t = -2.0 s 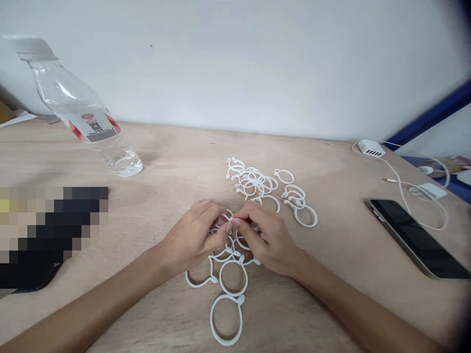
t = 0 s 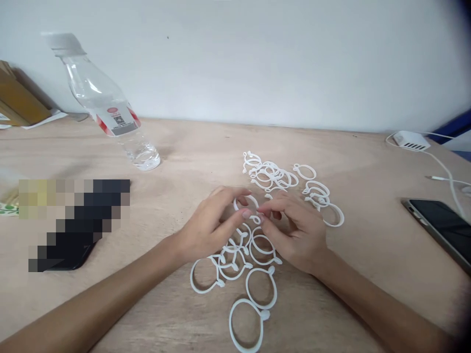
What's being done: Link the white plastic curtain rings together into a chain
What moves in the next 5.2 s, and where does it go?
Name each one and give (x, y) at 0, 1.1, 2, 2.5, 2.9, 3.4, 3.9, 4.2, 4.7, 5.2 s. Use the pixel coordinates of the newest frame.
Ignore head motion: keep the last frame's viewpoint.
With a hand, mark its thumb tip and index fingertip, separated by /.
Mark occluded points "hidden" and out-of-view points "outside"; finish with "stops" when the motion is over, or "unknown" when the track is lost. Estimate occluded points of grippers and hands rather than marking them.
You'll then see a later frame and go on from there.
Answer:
white plastic curtain ring: (247, 206) (233, 213) (245, 210) (241, 218) (240, 218) (249, 221) (250, 214) stops
white plastic curtain ring: hidden hidden hidden hidden hidden (258, 188) (255, 186) (256, 186) (269, 188) (257, 195)
left hand: (247, 210)/(251, 194) (246, 213)/(243, 210) (245, 205)/(245, 211) (253, 217)/(244, 223) (253, 220)/(243, 222) (250, 212)/(248, 204) (240, 203)/(247, 189) (252, 194)/(256, 189) (254, 177)/(253, 181) (251, 187)/(252, 178)
right hand: (263, 214)/(258, 216) (258, 206)/(259, 213) (264, 200)/(267, 196) (263, 204)/(259, 201) (255, 208)/(254, 216) (260, 198)/(259, 202) (263, 189)/(261, 196) (266, 190)/(263, 201) (271, 187)/(277, 207) (275, 189)/(266, 203)

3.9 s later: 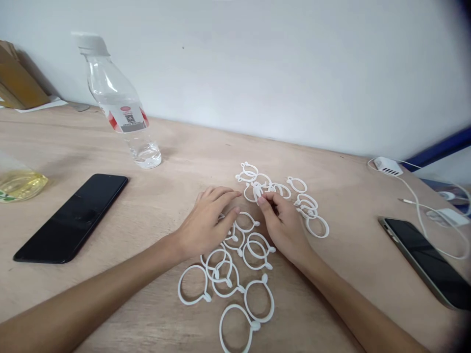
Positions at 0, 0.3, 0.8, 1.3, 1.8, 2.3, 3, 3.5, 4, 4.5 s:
white plastic curtain ring: (252, 193) (258, 193) (277, 197) (265, 202) (269, 203) (258, 216) (255, 218) (260, 242) stops
white plastic curtain ring: hidden hidden hidden hidden hidden hidden (266, 193) (249, 194) (244, 201) (254, 201)
left hand: (238, 208)/(245, 196) (249, 201)/(253, 196) (253, 185)/(251, 189) (250, 194)/(251, 186) (261, 216)/(264, 220) (257, 220)/(254, 202) (258, 229)/(263, 212) (249, 209)/(254, 191) (247, 205)/(247, 195) (250, 209)/(251, 205)
right hand: (260, 197)/(257, 203) (263, 198)/(259, 208) (268, 196)/(272, 215) (272, 198)/(262, 210) (265, 202)/(258, 212) (262, 207)/(256, 207) (276, 195)/(268, 195) (258, 207)/(248, 206) (252, 219)/(251, 223) (254, 212)/(259, 209)

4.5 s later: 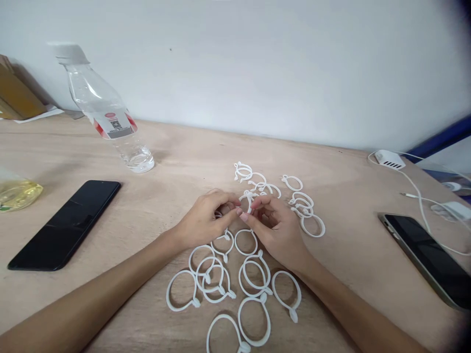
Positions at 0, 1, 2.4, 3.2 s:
white plastic curtain ring: (245, 202) (239, 199) (231, 212) (235, 230)
left hand: (240, 210)/(243, 206) (241, 210)/(236, 210) (243, 211)/(242, 200) (248, 231)/(244, 227)
right hand: (244, 214)/(250, 210) (244, 212)/(245, 198) (245, 215)/(243, 212) (260, 199)/(258, 205)

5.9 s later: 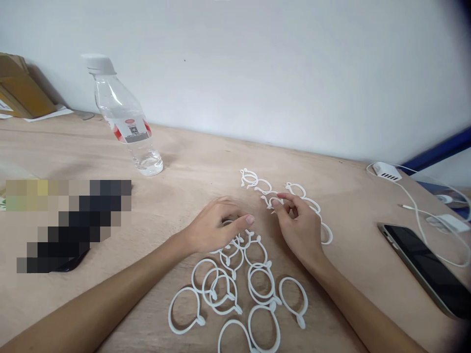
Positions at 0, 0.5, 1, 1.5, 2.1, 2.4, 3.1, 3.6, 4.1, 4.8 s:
white plastic curtain ring: (277, 204) (276, 203) (288, 205) (290, 205) (299, 198) (291, 200) (249, 214) (248, 225) (230, 249) hidden
white plastic curtain ring: hidden hidden hidden hidden (283, 194) (282, 203) (282, 203) (282, 203) (270, 198) (244, 223)
right hand: (275, 200)/(275, 197) (268, 206)/(270, 201) (274, 204)/(279, 193) (276, 203)/(277, 201) (290, 191)/(284, 186) (280, 196)/(274, 195) (260, 212)/(260, 206) (268, 209)/(262, 213) (272, 206)/(268, 207) (257, 212)/(252, 218)

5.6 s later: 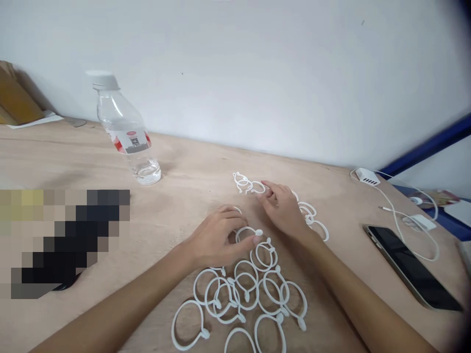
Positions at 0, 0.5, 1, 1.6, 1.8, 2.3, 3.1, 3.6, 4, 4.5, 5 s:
white plastic curtain ring: (247, 237) (237, 255) stops
white plastic curtain ring: (258, 187) (265, 206) (240, 212) (234, 220) (238, 217) hidden hidden hidden hidden hidden hidden
white plastic curtain ring: (242, 180) (242, 180) (242, 180) (242, 180) (242, 180) (256, 194) (277, 204) (269, 199) (244, 209) (238, 214) (235, 217)
left hand: (256, 235)/(250, 234) (243, 221)/(245, 213) (244, 219)/(240, 213) (247, 218)/(243, 211) (246, 217)/(241, 221) (247, 224)/(244, 220) (244, 218)/(243, 219) (246, 215)/(243, 220) (241, 210)/(235, 225) (246, 214)/(243, 220) (237, 220)/(232, 227)
right hand: (259, 195)/(257, 186) (263, 202)/(263, 208) (243, 209)/(242, 213) (244, 213)/(235, 214) (243, 213)/(235, 210) (257, 200)/(251, 199) (276, 189)/(276, 195) (265, 191)/(269, 187) (246, 204)/(246, 202) (246, 203)/(240, 202) (243, 214)/(237, 212)

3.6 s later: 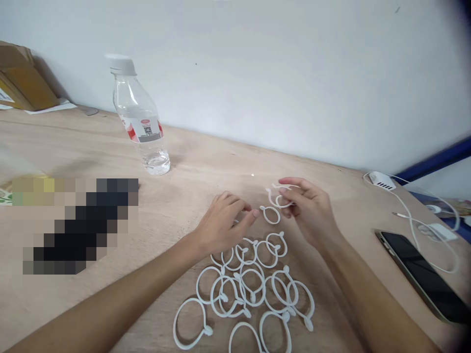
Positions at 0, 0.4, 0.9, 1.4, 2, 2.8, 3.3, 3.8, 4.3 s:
white plastic curtain ring: (282, 196) (256, 205) (250, 209) (246, 213) (248, 218) (247, 223) (245, 221) (255, 231) hidden
white plastic curtain ring: (271, 215) (271, 215) (271, 215) (271, 215) (271, 215) (271, 215) (271, 204) (275, 199) (245, 201)
left hand: (256, 212)/(253, 216) (252, 206)/(245, 221) (258, 210)/(253, 216) (247, 216)/(241, 223) (259, 220)/(245, 225) (253, 225)/(255, 218) (252, 214)/(255, 214) (251, 208)/(250, 212) (251, 200)/(254, 211)
right hand: (279, 188)/(282, 184) (259, 200)/(258, 198) (259, 199)/(252, 197) (256, 210)/(249, 208) (254, 208)/(249, 208) (274, 201)/(273, 202) (274, 202)/(269, 204) (274, 203)/(270, 204) (247, 219)/(239, 218)

